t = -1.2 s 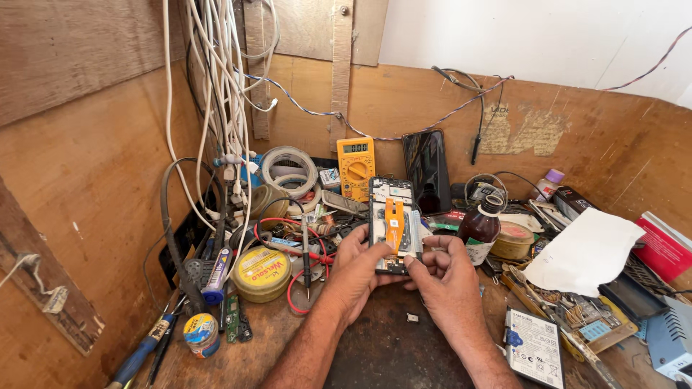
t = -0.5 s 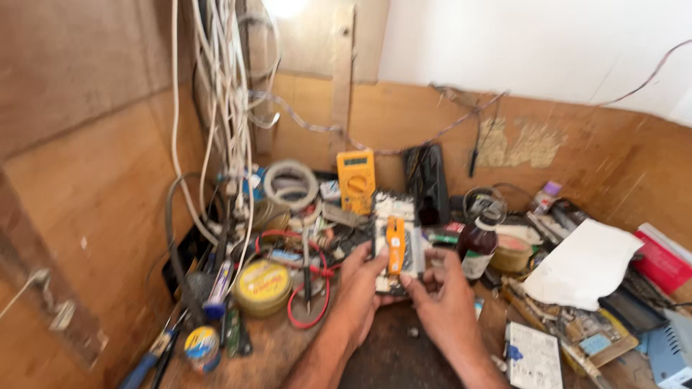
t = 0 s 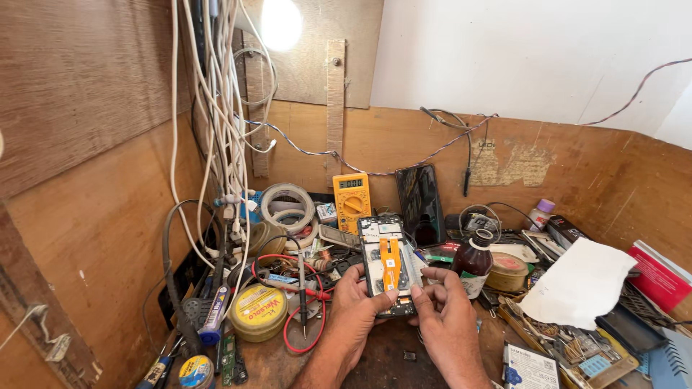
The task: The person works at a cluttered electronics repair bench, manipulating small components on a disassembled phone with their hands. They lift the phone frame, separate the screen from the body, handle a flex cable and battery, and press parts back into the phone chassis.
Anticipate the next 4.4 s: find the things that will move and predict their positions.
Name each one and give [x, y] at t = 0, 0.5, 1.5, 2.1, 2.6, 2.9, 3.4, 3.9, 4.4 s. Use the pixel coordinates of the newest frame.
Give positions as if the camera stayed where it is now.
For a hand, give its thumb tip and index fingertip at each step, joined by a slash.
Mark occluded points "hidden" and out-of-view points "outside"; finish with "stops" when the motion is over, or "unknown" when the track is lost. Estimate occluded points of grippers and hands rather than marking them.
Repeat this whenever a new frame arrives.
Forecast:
disassembled phone chassis: [387, 265] [389, 263] [389, 264] [391, 266] [382, 258] [384, 258] [417, 282] [416, 285] [411, 284]
orange flex cable: [390, 264] [390, 265] [391, 266] [403, 282] [387, 332] [386, 327] [409, 308] [412, 307] [410, 301]
left hand: [395, 293]/[381, 266] [389, 286]/[386, 264] [371, 268]/[386, 260] [371, 268]/[388, 258] [361, 261]/[375, 248] [363, 261]/[376, 247] [397, 285]/[410, 270] stops
right hand: [415, 288]/[422, 274] [415, 291]/[425, 275] [420, 284]/[429, 274] [395, 305]/[407, 295] [393, 323]/[389, 312] [394, 317]/[393, 306] [405, 298]/[419, 294] [406, 294]/[420, 291] [401, 292]/[418, 286]

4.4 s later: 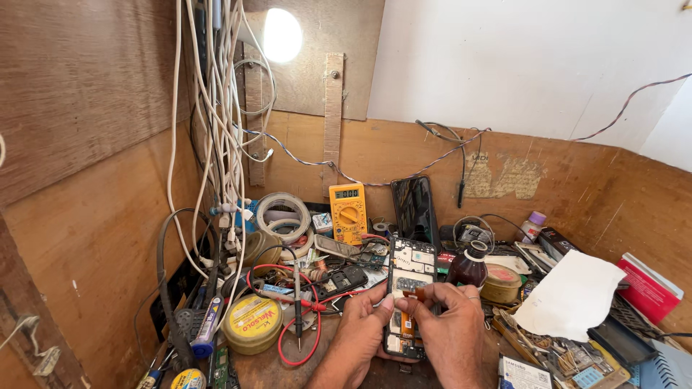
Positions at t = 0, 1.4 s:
left hand: [395, 298]/[408, 285] [410, 342]/[412, 302]
right hand: [400, 304]/[417, 298] [415, 285]/[444, 271]

